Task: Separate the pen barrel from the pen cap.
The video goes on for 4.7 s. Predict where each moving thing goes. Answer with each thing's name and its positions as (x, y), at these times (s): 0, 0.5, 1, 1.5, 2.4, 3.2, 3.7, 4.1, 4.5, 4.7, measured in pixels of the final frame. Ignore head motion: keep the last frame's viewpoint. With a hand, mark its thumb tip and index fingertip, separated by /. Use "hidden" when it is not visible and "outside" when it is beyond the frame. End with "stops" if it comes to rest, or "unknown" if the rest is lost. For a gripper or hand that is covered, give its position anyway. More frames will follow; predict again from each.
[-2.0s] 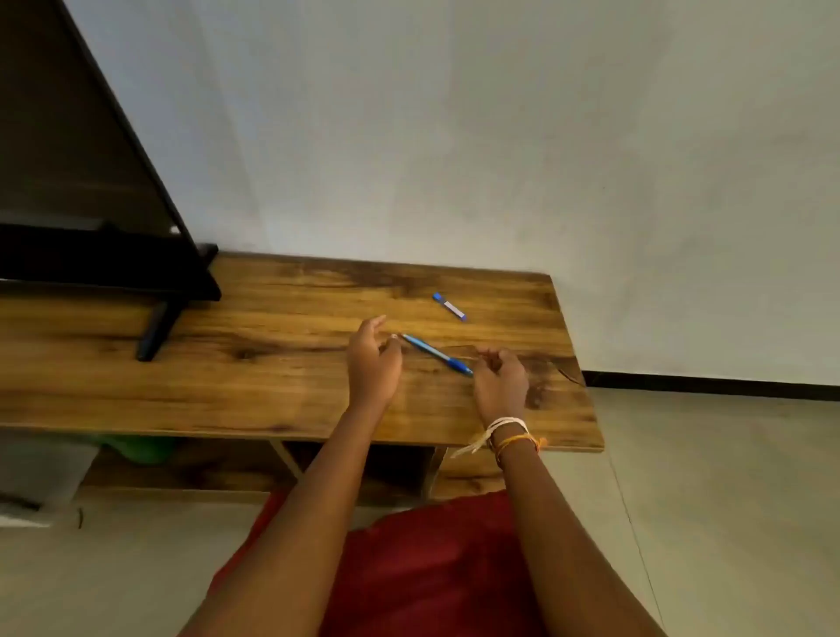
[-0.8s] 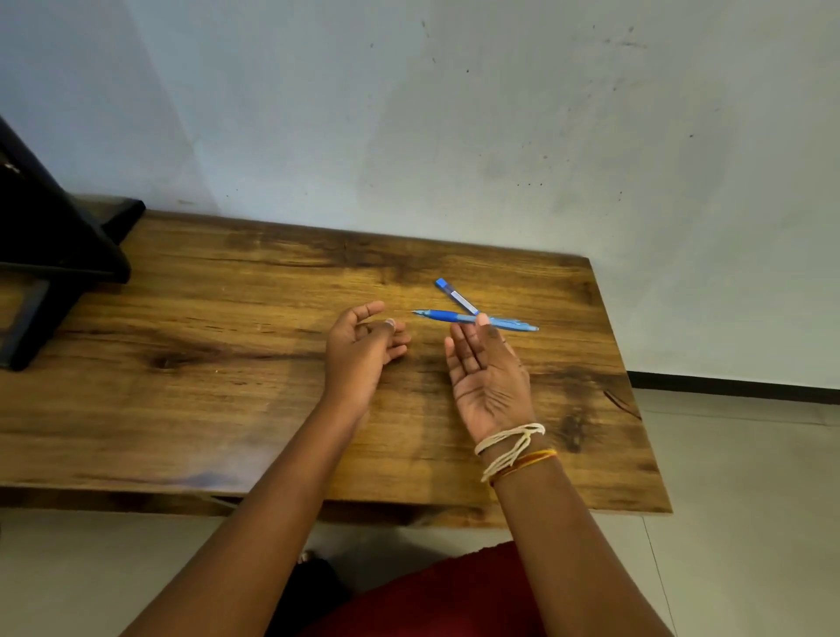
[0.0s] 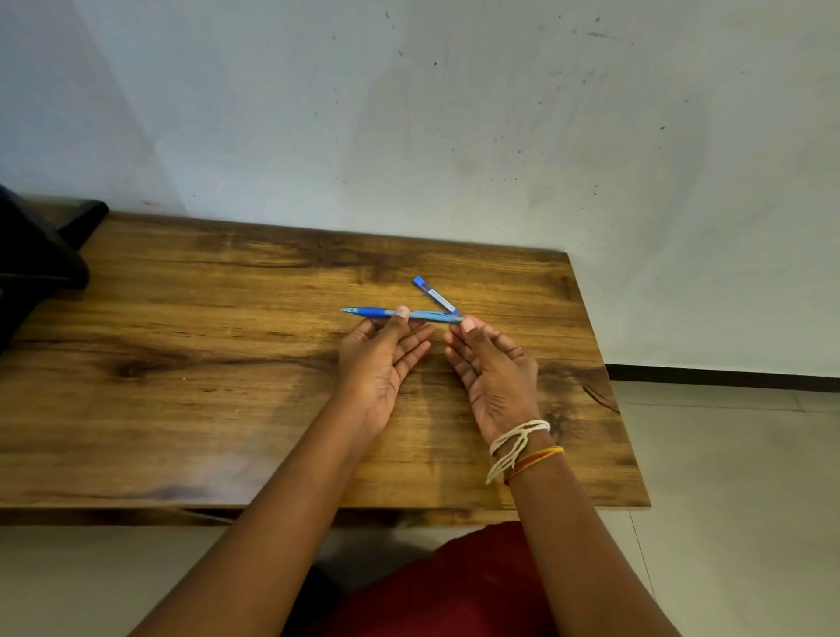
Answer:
blue mechanical pencil: (404, 314) (400, 317) (393, 319) (382, 317) (370, 315) (368, 315) (378, 314) (382, 319) (364, 301) (342, 290)
small translucent blue pencil end cap: (463, 320) (484, 324) (503, 327) (519, 330) hidden hidden hidden (510, 346) stops
tiny white eraser plug: hidden hidden hidden (439, 324) (427, 320) (448, 338) (476, 357) stops
left hand: (405, 310)/(411, 310) (415, 312)/(422, 313) (406, 311)/(411, 313) (401, 311)/(406, 315) (389, 310)/(395, 312) (389, 311)/(393, 314) (400, 311)/(403, 316) (401, 314)/(408, 319) (330, 320)/(340, 310) (313, 332)/(317, 308)
right hand: (464, 324)/(459, 319) (455, 324)/(450, 320) (457, 324)/(448, 322) (519, 332)/(523, 324) (450, 331)/(454, 316) (451, 337)/(450, 331) (499, 344)/(504, 338) (433, 338)/(432, 318) (386, 322)/(393, 317) (348, 322)/(358, 318)

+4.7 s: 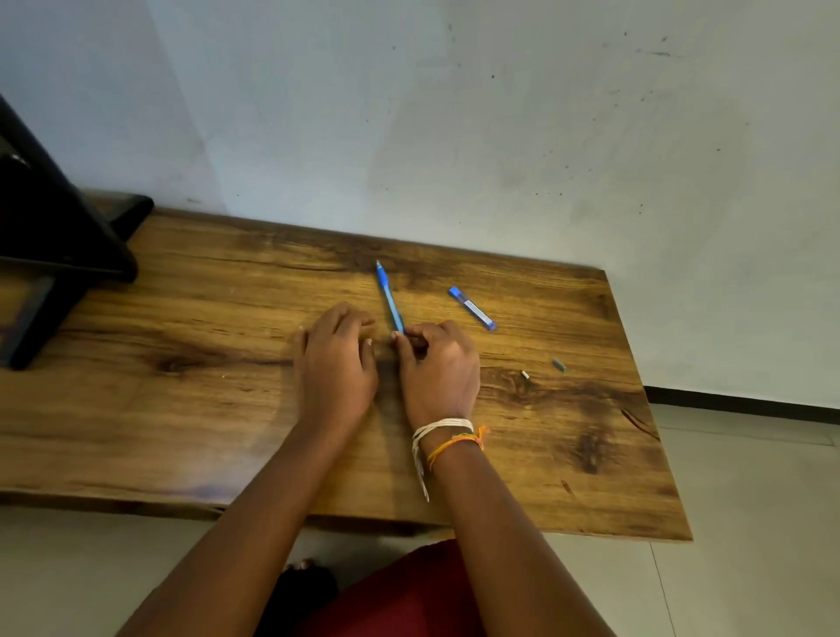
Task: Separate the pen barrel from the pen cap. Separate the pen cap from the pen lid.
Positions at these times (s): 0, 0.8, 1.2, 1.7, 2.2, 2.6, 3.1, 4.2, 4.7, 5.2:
lead refill case with white label: (476, 311) (430, 355) (421, 417) (401, 357) (389, 339) (399, 344) (423, 347) (432, 353) (443, 356) (441, 356)
blue square lead case lid: (454, 292) (422, 333) (420, 391) (423, 365) (425, 341) (447, 346) (531, 399) (563, 410) stops
left hand: (363, 339)/(367, 316) (358, 335)/(350, 307) (372, 399)/(380, 376) (405, 350)/(406, 344) (395, 335)/(397, 333) (400, 337)/(403, 337) (425, 336)/(424, 337) (433, 342)/(431, 343) (443, 348)/(439, 346) (440, 346)/(435, 343)
right hand: (398, 331)/(407, 327) (430, 348)/(433, 344) (411, 417)/(416, 380) (433, 342)/(427, 349) (431, 341)/(428, 340) (452, 342)/(443, 345) (528, 389)/(538, 392) (472, 356)/(458, 355) (468, 368)/(459, 362) (469, 372)/(458, 365)

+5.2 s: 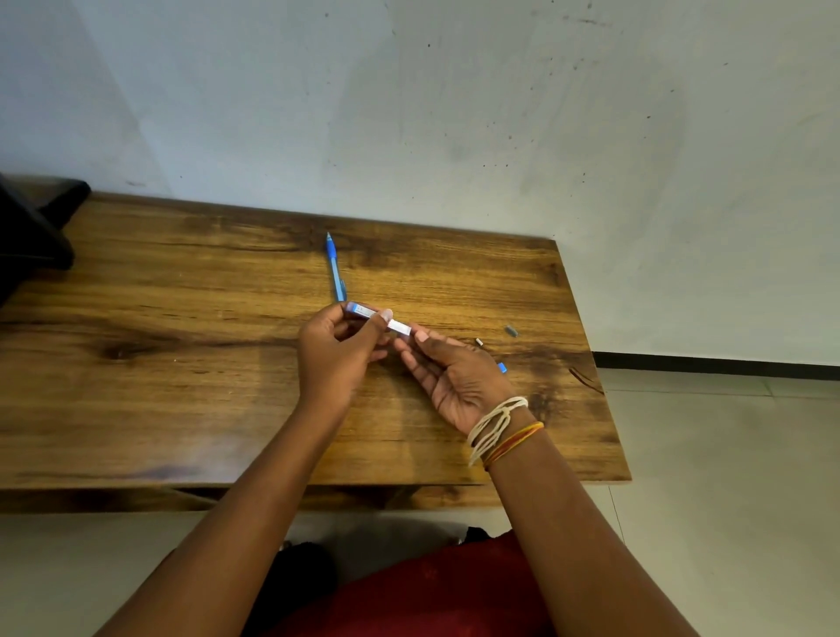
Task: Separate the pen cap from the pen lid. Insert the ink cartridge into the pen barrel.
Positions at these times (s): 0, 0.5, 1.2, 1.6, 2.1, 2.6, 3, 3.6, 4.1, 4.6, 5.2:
blue mechanical pencil: (335, 269) (335, 269) (335, 269) (335, 269) (335, 269) (335, 269) (335, 269) (335, 269) (334, 269) (349, 267) (365, 272)
lead refill case with white label: (379, 319) (379, 319) (373, 315) (371, 315) (391, 313) (421, 329) (426, 347) (416, 344) stops
thin pencil lead: hidden hidden hidden (421, 309) (463, 299) hidden hidden hidden hidden hidden hidden
left hand: (384, 313)/(378, 310) (386, 312)/(380, 312) (380, 307)/(378, 312) (379, 305)/(375, 309) (391, 310)/(391, 313) (418, 335)/(417, 330) (425, 345)/(424, 338) (411, 335)/(406, 330) (342, 299)/(324, 295) (335, 271)/(327, 255) (357, 290)/(362, 289)
right hand: (414, 337)/(403, 332) (413, 336)/(403, 330) (411, 325)/(404, 319) (439, 308)/(433, 309) (468, 301)/(463, 302) (458, 306)/(451, 305) (498, 301)/(494, 305) (509, 303)/(502, 306) (468, 303)/(464, 306) (451, 299)/(447, 303) (455, 299)/(451, 303)

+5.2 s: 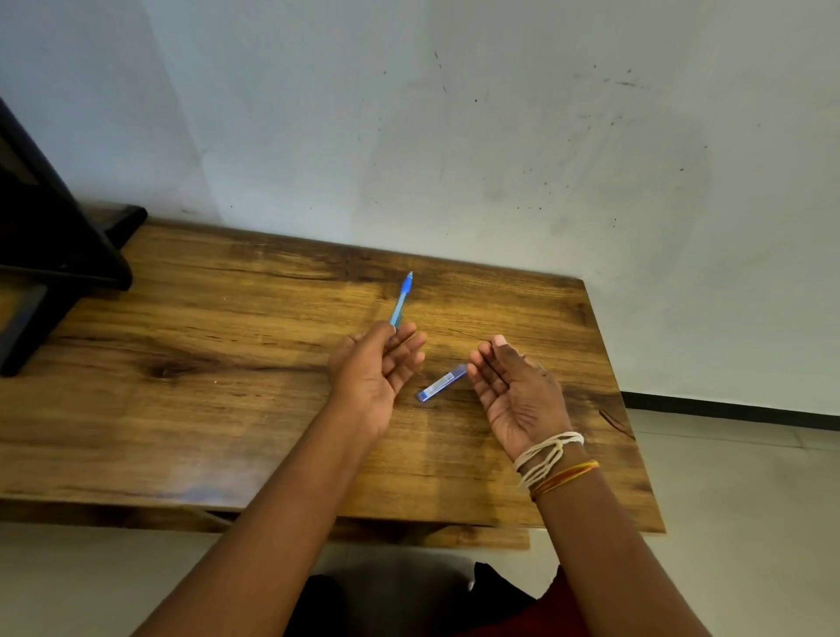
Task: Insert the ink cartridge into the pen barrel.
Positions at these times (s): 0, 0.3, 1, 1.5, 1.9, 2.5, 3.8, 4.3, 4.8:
blue mechanical pencil: (400, 305) (416, 295) (412, 318) (409, 321) (415, 323) (423, 327) (421, 327) (430, 328) (427, 335)
tiny white eraser plug: (510, 379) (510, 379) (510, 379) (510, 379) (510, 379) (510, 379) (462, 340) (474, 343) (477, 344)
left hand: (396, 324)/(401, 324) (424, 326)/(439, 316) (431, 314)/(450, 314) (430, 315)/(448, 315) (436, 317)/(449, 320) (445, 327)/(454, 328) (450, 328)/(456, 332) (458, 331)/(464, 332) (465, 340)/(469, 337)
right hand: (492, 338)/(488, 341) (497, 337)/(493, 340) (485, 323)/(482, 315) (473, 324)/(470, 310) (460, 332)/(451, 306) (539, 379)/(530, 372) (471, 347)/(469, 334) (477, 342)/(480, 327) (479, 343)/(481, 332)

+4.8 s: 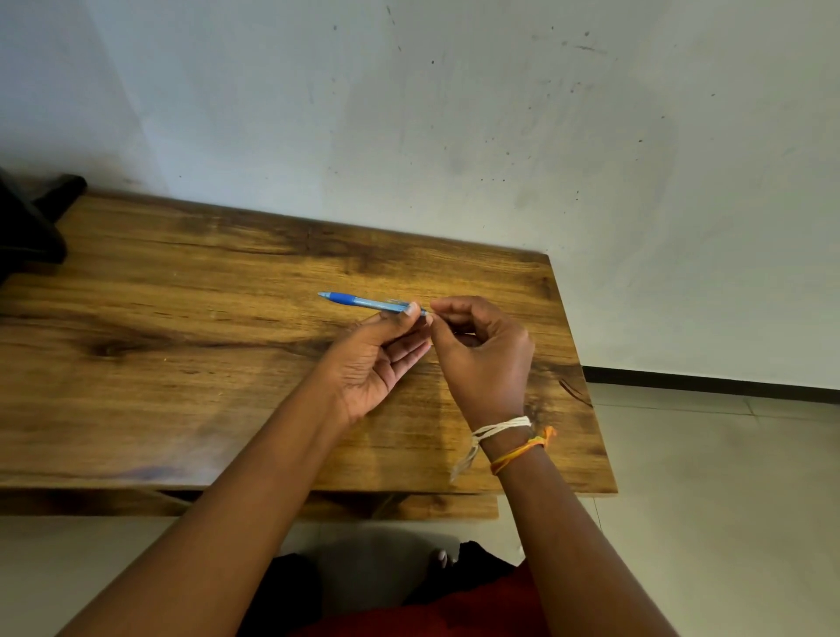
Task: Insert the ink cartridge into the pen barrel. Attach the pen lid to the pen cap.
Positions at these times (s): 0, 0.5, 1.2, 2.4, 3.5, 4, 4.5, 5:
blue mechanical pencil: (375, 305) (387, 305) (383, 305) (377, 305) (436, 309) (493, 313) (522, 339) (539, 342)
small translucent blue pencil end cap: hidden hidden (490, 344) (436, 319) (500, 304) (552, 315) (568, 321) (598, 327)
left hand: (418, 310)/(423, 308) (432, 319)/(437, 315) (424, 314)/(429, 313) (420, 315)/(424, 308) (426, 308)/(431, 305) (434, 324)/(434, 319) (439, 331)/(445, 333) (425, 324)/(462, 364)
right hand: (432, 314)/(433, 302) (463, 323)/(466, 298) (492, 338)/(495, 338) (437, 323)/(440, 310) (480, 305)/(473, 291) (529, 297)/(517, 296) (580, 304)/(554, 313) (601, 310)/(581, 338)

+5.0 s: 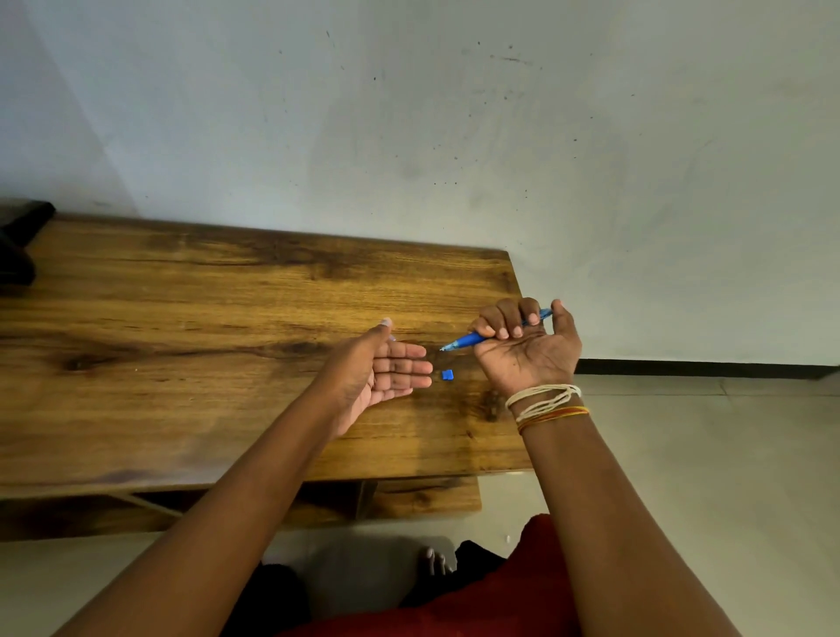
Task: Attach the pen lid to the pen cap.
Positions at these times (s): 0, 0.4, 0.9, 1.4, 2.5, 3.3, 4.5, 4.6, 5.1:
small translucent blue pencil end cap: (547, 313) (557, 302) (539, 294) (542, 297) (541, 297) (543, 303) stops
left hand: (388, 321)/(427, 357) (396, 323)/(436, 367) (393, 322)/(436, 372) (394, 324)/(438, 376) stops
right hand: (550, 297)/(531, 323) (562, 285)/(533, 318) (541, 277)/(519, 317) (545, 282)/(522, 317) (543, 282)/(519, 320) (544, 289)/(522, 321) (545, 292)/(524, 321) stops

